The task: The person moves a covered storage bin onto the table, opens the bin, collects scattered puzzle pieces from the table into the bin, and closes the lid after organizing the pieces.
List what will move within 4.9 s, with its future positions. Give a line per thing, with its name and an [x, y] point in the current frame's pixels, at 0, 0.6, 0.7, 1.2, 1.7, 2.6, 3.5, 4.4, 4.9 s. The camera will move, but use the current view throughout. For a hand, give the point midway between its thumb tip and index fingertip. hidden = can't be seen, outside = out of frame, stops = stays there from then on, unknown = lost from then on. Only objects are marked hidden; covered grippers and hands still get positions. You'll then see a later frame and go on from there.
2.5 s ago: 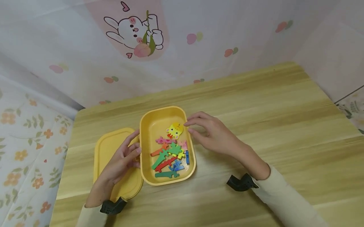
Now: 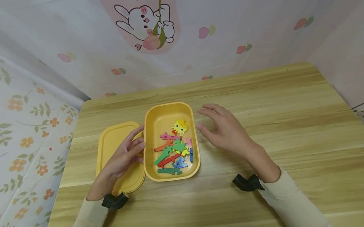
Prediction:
yellow plastic bin lid: [121, 157] [121, 157] [121, 157] [121, 157] [121, 157] [114, 163] [126, 160] [115, 155] [115, 152]
left hand: [146, 135] [146, 135] [144, 135] [103, 145] [100, 150] [99, 148] [111, 148] [103, 141] [103, 139]

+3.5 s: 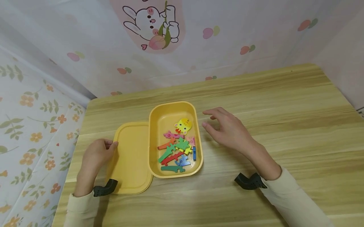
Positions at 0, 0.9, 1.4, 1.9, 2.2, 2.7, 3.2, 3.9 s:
yellow plastic bin lid: [130, 157] [120, 152] [120, 149] [134, 146] [142, 145] [159, 143] [165, 144] [170, 141]
left hand: [116, 146] [108, 138] [108, 136] [120, 134] [128, 132] [137, 134] [145, 135] [150, 134]
right hand: [205, 119] [206, 118] [205, 118] [202, 120] [199, 121] [196, 123] [194, 127] [194, 126]

